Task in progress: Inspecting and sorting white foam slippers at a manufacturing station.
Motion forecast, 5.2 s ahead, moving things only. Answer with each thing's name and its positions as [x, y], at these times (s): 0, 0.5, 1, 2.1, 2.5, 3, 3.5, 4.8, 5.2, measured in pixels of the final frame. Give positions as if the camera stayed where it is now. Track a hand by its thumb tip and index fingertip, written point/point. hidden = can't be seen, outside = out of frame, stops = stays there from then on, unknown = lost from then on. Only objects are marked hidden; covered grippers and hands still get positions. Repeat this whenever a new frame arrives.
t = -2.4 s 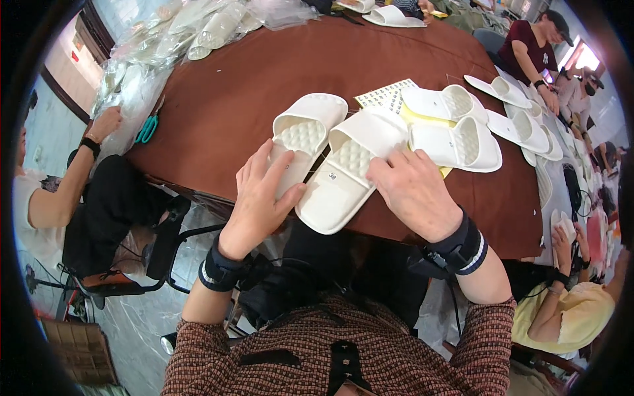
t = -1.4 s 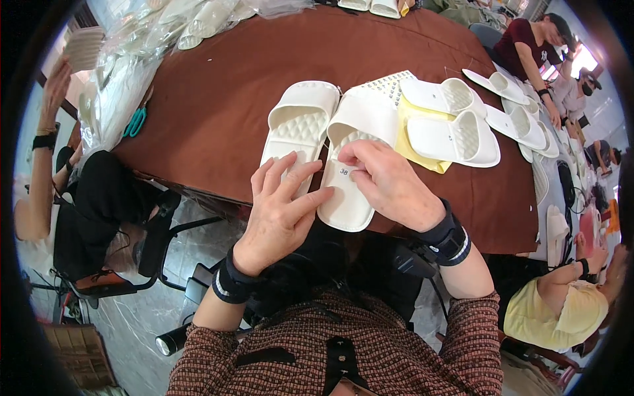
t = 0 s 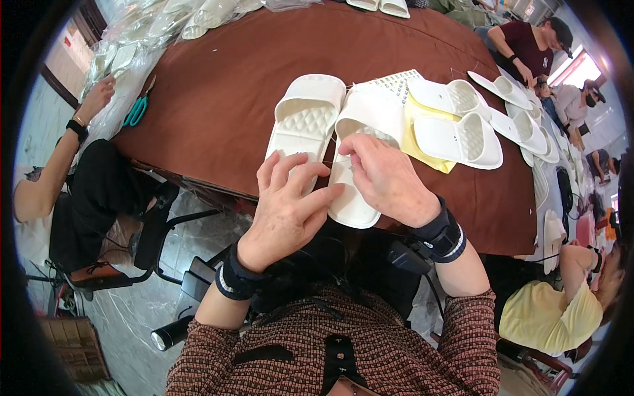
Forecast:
right hand: [355, 161]/[350, 149] [382, 174]/[372, 159] [381, 170]/[377, 163] [389, 219]/[385, 201] [394, 209]/[384, 190] [386, 218]/[384, 202] [395, 216]/[392, 201] stops

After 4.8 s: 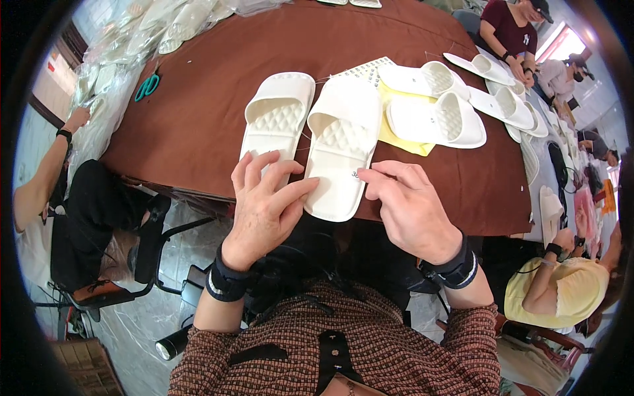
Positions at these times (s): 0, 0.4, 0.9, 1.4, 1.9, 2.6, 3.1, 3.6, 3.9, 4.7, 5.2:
white foam slipper, size 40: hidden [276, 125] [276, 126] [276, 125] [276, 136] [278, 134] [303, 152] [302, 142] [352, 116] [495, 105] [485, 107]
white foam slipper, size 38: [341, 148] [341, 148] [341, 148] [341, 148] [336, 147] [336, 127] [339, 89] [324, 74] [347, 35] [527, 109] [513, 110]
small size 38 sticker: [355, 175] [355, 174] [354, 175] [355, 174] [356, 173] [363, 135] [367, 113] hidden hidden hidden hidden
right hand: [378, 202]/[367, 185] [376, 201]/[366, 185] [377, 199]/[366, 185] [374, 201]/[363, 187] [370, 153]/[351, 132] [299, 143]/[305, 114] [301, 135]/[314, 129] [313, 118]/[316, 118] [399, 92]/[386, 87] [505, 116]/[500, 109] [474, 156]/[469, 139]

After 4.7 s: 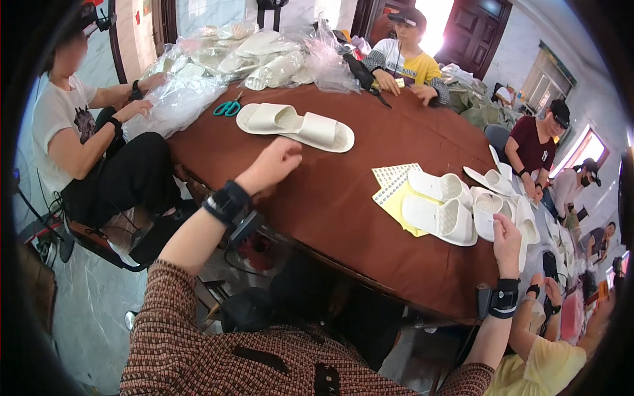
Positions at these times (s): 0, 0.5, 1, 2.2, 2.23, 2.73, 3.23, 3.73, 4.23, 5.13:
white foam slipper, size 38: [319, 132] [324, 140] [342, 228] [330, 251] [327, 248] [313, 227] [306, 197] [311, 214] [315, 214] [317, 217]
white foam slipper, size 38: [267, 119] [267, 121] [335, 167] [363, 184] [368, 182] [413, 207] [396, 218] [381, 220] stops
small size 38 sticker: hidden hidden hidden hidden hidden [409, 234] [398, 250] [380, 243] stops
left hand: [298, 159]/[298, 148] [310, 127]/[312, 126] [321, 189]/[331, 186] [297, 271]/[302, 268] [291, 266]/[297, 261] [265, 187]/[270, 192] [320, 117]/[319, 124] [336, 152]/[340, 145] [294, 220]/[296, 199] [297, 223]/[298, 200]
right hand: [498, 222]/[495, 217] [459, 245]/[458, 233] [407, 243]/[413, 214] [378, 204]/[391, 170] [381, 203]/[395, 168] [439, 197]/[450, 166] [424, 205]/[426, 174] [400, 219]/[405, 190] [392, 244]/[389, 230] [388, 245]/[385, 231]

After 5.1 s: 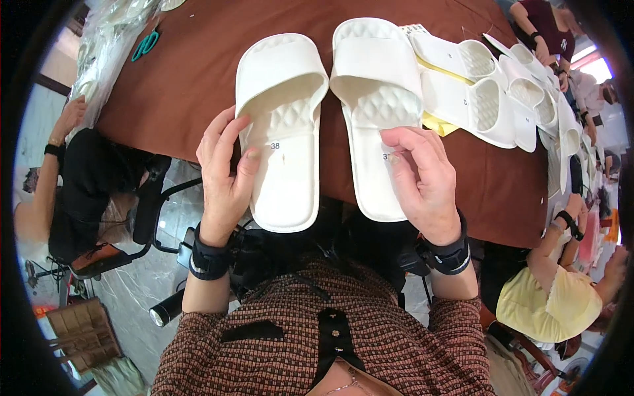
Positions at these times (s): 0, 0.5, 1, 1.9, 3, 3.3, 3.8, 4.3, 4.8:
white foam slipper, size 38: [281, 131] [280, 129] [284, 129] [288, 118] [277, 114] stops
small size 38 sticker: [385, 155] [385, 155] [385, 155] hidden hidden hidden hidden [393, 138] [374, 137]
left hand: [253, 151]/[245, 119] [251, 148]/[244, 119] [253, 149]/[250, 120] [258, 134]/[254, 111] [349, 172]/[362, 151] [346, 170]/[362, 149] [348, 169]/[362, 150] [346, 170]/[357, 146] [351, 170]/[362, 143]
right hand: [398, 158]/[389, 138] [401, 158]/[391, 137] [400, 159]/[390, 133] [392, 143]/[388, 117] [390, 133]/[380, 116] [393, 134]/[381, 110] [386, 130]/[376, 114] [398, 126]/[389, 109] [379, 122]/[373, 111]

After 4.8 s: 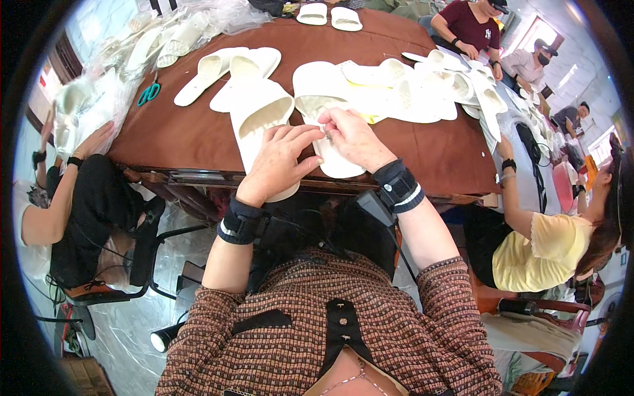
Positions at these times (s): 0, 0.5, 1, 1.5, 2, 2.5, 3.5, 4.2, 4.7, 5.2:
white foam slipper, size 38: [263, 130] [264, 129] [263, 130] [262, 130] [262, 129] [262, 129] [264, 133] [266, 140] stops
white foam slipper, size 38: [327, 118] [327, 118] [327, 119] [327, 118] [326, 118] [327, 119] [328, 119] [328, 119] [329, 122] [339, 138]
left hand: [316, 160]/[320, 139] [315, 160]/[322, 143] [317, 155]/[325, 138] [317, 155]/[325, 140] [314, 155]/[326, 137] [317, 155]/[324, 140] [303, 148]/[310, 139] [258, 168]/[250, 167] [272, 184]/[277, 178] [276, 192]/[281, 184]
right hand: [330, 127]/[324, 121] [330, 128]/[326, 121] [333, 126]/[329, 117] [334, 126]/[330, 117] [334, 128]/[330, 120] [333, 128]/[330, 120] [335, 128]/[331, 121] [339, 127]/[333, 119] [348, 107]/[351, 91] [368, 121]/[366, 98]

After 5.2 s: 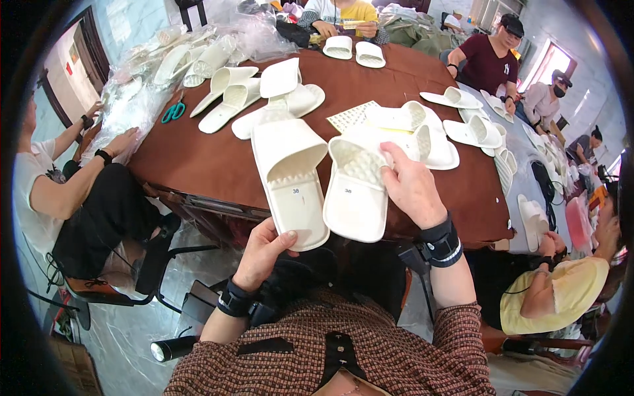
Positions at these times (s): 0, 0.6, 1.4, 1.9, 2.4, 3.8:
white foam slipper, size 38: [291, 180] [292, 184] [273, 161] [264, 144] [305, 149] [501, 139]
white foam slipper, size 38: [358, 183] [349, 192] [365, 177] [334, 178] [350, 176] [492, 145]
small size 38 sticker: [348, 191] [333, 209] [345, 174] [318, 158] hidden hidden
left hand: [293, 231]/[298, 223] [297, 234]/[302, 229] [296, 231]/[297, 218] [303, 218]/[299, 206] [343, 234]/[338, 220] [255, 136]/[246, 115]
right hand: [387, 168]/[387, 144] [365, 169]/[375, 137] [413, 176]/[416, 152] [403, 222]/[394, 186] [401, 216]/[382, 180] [497, 147]/[496, 137]

